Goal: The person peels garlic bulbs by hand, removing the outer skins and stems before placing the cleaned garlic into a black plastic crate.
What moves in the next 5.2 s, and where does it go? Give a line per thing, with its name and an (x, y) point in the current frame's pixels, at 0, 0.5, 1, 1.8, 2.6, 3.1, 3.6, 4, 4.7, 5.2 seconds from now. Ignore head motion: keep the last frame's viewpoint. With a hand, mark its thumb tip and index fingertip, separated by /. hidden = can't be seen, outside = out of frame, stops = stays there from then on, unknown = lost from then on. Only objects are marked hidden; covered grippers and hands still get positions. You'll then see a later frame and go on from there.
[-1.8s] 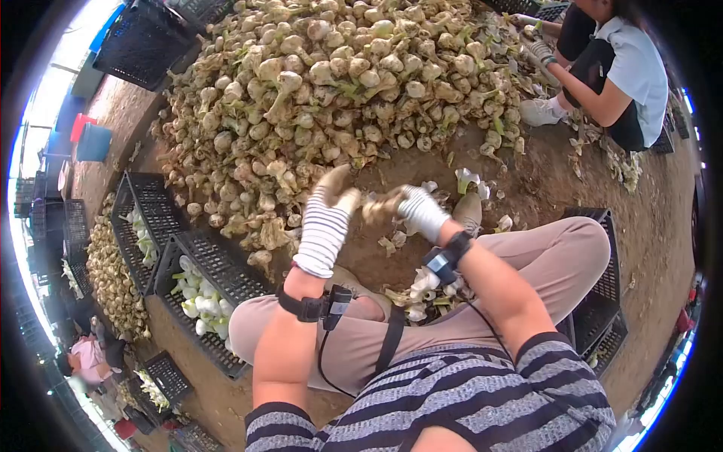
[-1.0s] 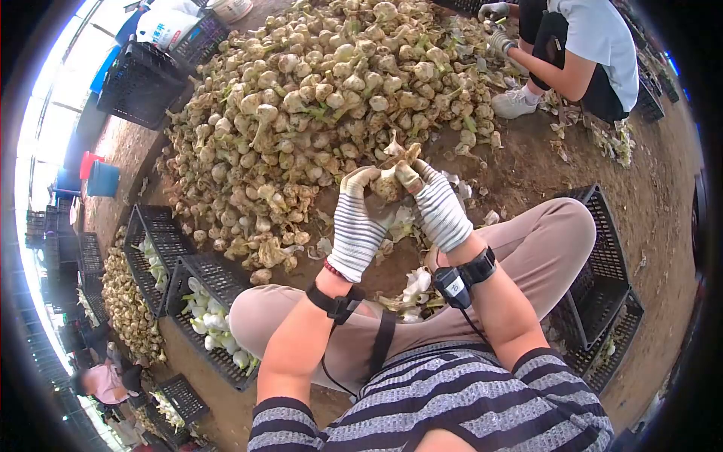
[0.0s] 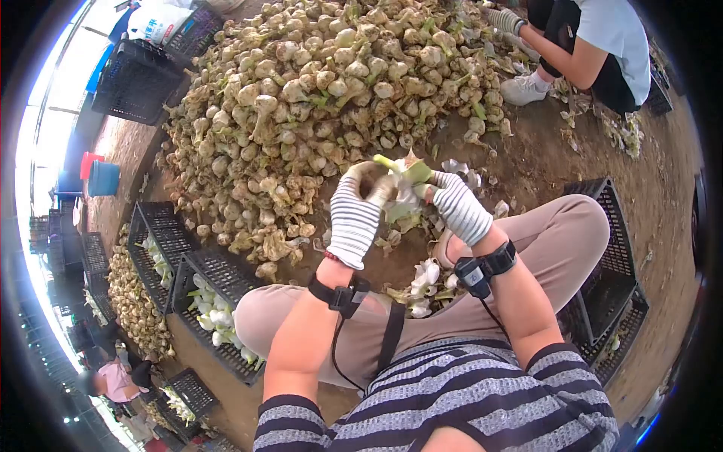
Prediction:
garlic bulb: (386, 185) (365, 174) (382, 170) (379, 172) (365, 158) (352, 181) (373, 201) (355, 216) (347, 233) (352, 228)
garlic bulb: (471, 137) (471, 137) (471, 137) (471, 137) (471, 137) (472, 133) (380, 139) (372, 186) (360, 208) (366, 206)
left hand: (381, 175)/(376, 170) (336, 163)/(348, 159) (379, 179)/(376, 170) (351, 170)/(361, 165) (337, 153)/(352, 154) (322, 161)/(340, 168) (359, 158)/(376, 162) (386, 201)/(372, 173) (379, 222)/(342, 175) (382, 216)/(353, 177)
right hand: (418, 191)/(407, 183) (431, 211)/(420, 198) (398, 179)/(401, 166) (410, 169)/(396, 151) (383, 165)/(379, 164) (472, 134)/(477, 125) (386, 144)/(385, 126) (409, 175)/(395, 159) (386, 201)/(375, 183) (390, 201)/(377, 191)

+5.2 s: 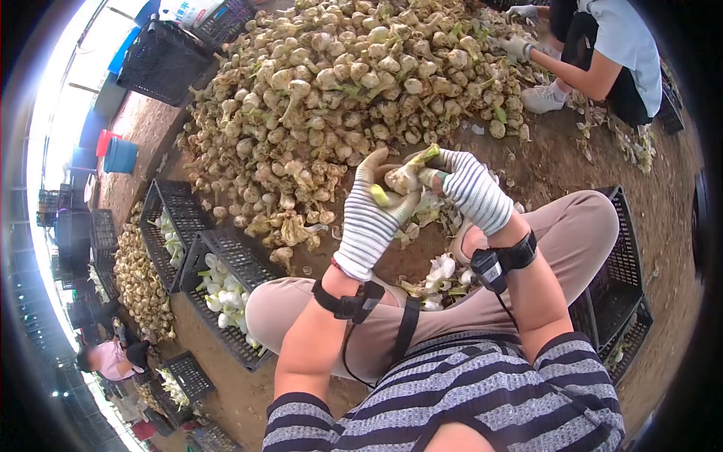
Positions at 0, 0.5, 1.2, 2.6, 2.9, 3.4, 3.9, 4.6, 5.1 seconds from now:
garlic bulb: (384, 202) (392, 210) (369, 201) (210, 265) (168, 282) hidden hidden hidden hidden
garlic bulb: (401, 180) (411, 176) (400, 183) (192, 242) hidden hidden hidden hidden hidden
garlic bulb: (497, 129) (497, 129) (497, 129) (497, 129) (497, 129) (497, 129) (497, 129) (473, 142) (429, 129)
left hand: (414, 192)/(389, 154) (395, 161)/(397, 164) (393, 189)/(391, 183) (206, 247)/(203, 244) (161, 270)/(156, 265) (314, 146)/(302, 128) (386, 151)/(388, 150) (378, 165)/(383, 160) (400, 156)/(380, 127)
right hand: (424, 176)/(412, 168) (440, 182)/(426, 169) (432, 191)/(429, 177) (441, 205)/(436, 202) (436, 208)/(429, 208) (427, 138)/(429, 133) (497, 134)/(504, 132) (473, 154)/(492, 139) (444, 125)/(429, 128)

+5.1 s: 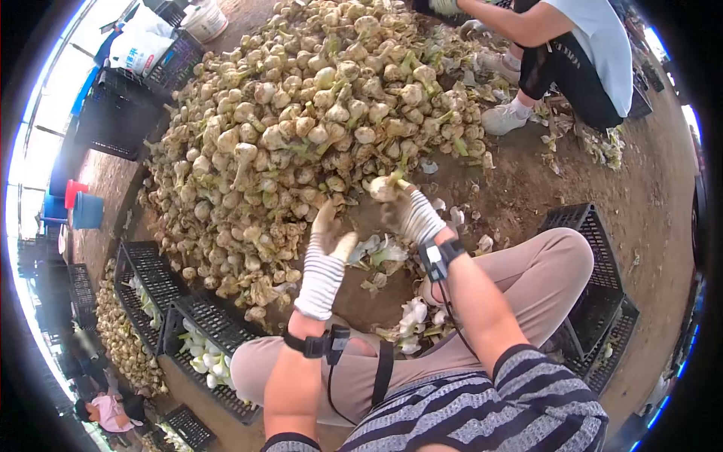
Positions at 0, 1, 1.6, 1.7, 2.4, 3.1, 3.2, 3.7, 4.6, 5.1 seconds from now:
garlic bulb: (384, 189) (359, 290) (357, 278) (369, 263) (355, 283) (358, 266) (365, 259) (326, 260) (337, 272) (318, 296)
garlic bulb: hidden hidden hidden hidden hidden hidden hidden hidden (357, 249) (345, 270)
left hand: (353, 234)/(329, 202) (377, 284)/(348, 264) (334, 250)/(345, 240) (344, 247)/(337, 235) (359, 283)/(348, 273) (342, 270)/(342, 259) (347, 261)/(346, 248) (300, 239)/(315, 245) (375, 264)/(346, 233) (363, 284)/(335, 255)
right hand: (400, 181)/(384, 186) (383, 262)/(369, 247) (395, 278)/(378, 268) (400, 268)/(385, 252) (387, 271)/(383, 256) (417, 247)/(413, 238) (401, 256)/(384, 236) (395, 186)/(404, 183) (394, 239)/(378, 227) (366, 258)/(354, 244)

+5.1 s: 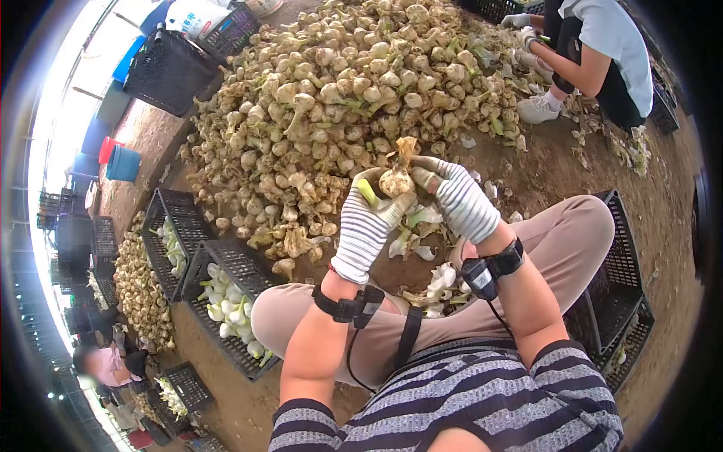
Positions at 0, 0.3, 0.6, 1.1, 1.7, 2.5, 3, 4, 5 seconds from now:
garlic bulb: (371, 197) (376, 195) (396, 219) (399, 223) (401, 208) (414, 226) (400, 212) (413, 224) (402, 228)
garlic bulb: (395, 183) (400, 179) (406, 180) (408, 181) (412, 177) (419, 181) (422, 186) (424, 183) (401, 188)
left hand: (411, 197)/(387, 172) (417, 192)/(393, 169) (412, 188)/(400, 171) (414, 192)/(406, 170) (425, 198)/(398, 161) (422, 189)/(419, 174) (409, 177)/(405, 172) (421, 208)/(431, 191) (376, 179)/(402, 175)
right hand: (418, 168)/(405, 164) (412, 162)/(403, 160) (427, 168)/(412, 162) (424, 170)/(411, 163) (421, 173)/(416, 161) (451, 179)/(444, 168) (442, 192)/(434, 178) (442, 191)/(441, 181) (420, 199)/(406, 161)

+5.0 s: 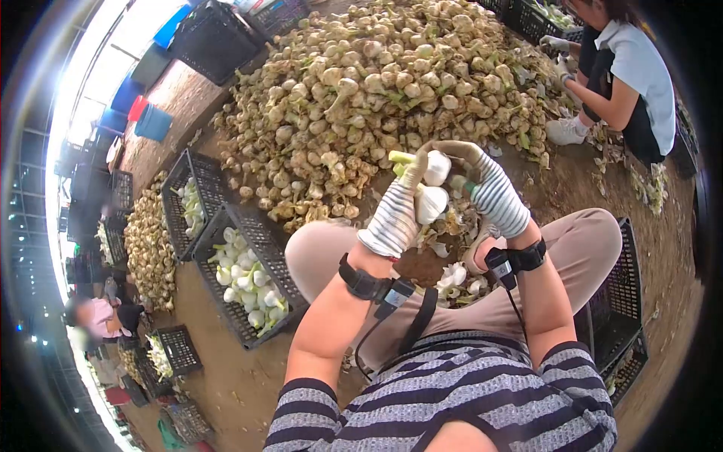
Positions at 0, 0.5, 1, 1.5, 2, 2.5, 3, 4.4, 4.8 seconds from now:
garlic bulb: (430, 203) (181, 218) hidden hidden hidden hidden hidden hidden hidden
garlic bulb: (435, 167) (172, 202) hidden hidden hidden hidden hidden hidden hidden
garlic bulb: hidden hidden hidden hidden hidden (401, 137) (425, 157) (430, 180) (425, 180)
left hand: (415, 153)/(436, 158) (154, 216)/(169, 202) (200, 177)/(201, 163) (386, 140)/(388, 136) (389, 163)/(391, 155) (411, 143)/(396, 125) (442, 180)/(423, 146) (421, 173)/(422, 173) (419, 191)/(419, 184)
right hand: (450, 180)/(442, 144) (484, 174)/(471, 166) (421, 169)/(415, 163) (449, 134)/(452, 134) (443, 116)/(457, 126) (413, 152)/(421, 133) (446, 142)/(432, 138) (461, 178)/(456, 175) (478, 181)/(478, 170)

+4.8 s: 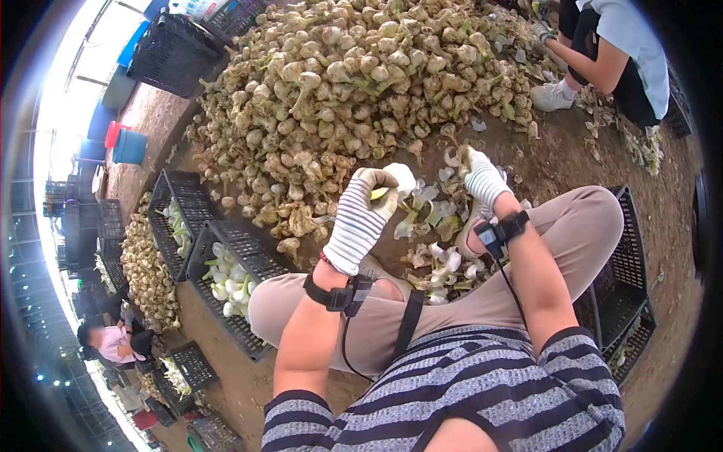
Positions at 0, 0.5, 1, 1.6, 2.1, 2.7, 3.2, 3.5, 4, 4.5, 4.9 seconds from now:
garlic bulb: (399, 179) (414, 171) (411, 172) (412, 174) (417, 180) (420, 176) (423, 178) (413, 176) (387, 169) (397, 171) (399, 172)
left hand: (394, 191)/(393, 184) (398, 205)/(406, 195) (395, 198)/(403, 185) (393, 197)/(399, 189) (398, 204)/(406, 198) (403, 198)/(410, 192) (410, 198)/(416, 194) (390, 184)/(389, 184) (367, 177)/(369, 176) (376, 178)/(379, 179) (377, 178)/(379, 175)
right hand: (461, 164)/(460, 152) (432, 174)/(430, 163) (430, 175)/(430, 174) (444, 178)/(440, 168) (437, 179)/(441, 173) (441, 171)/(436, 173) (443, 179)/(441, 175) (452, 181)/(447, 176) (423, 167)/(418, 166) (439, 170)/(437, 166) (440, 176)/(439, 171)

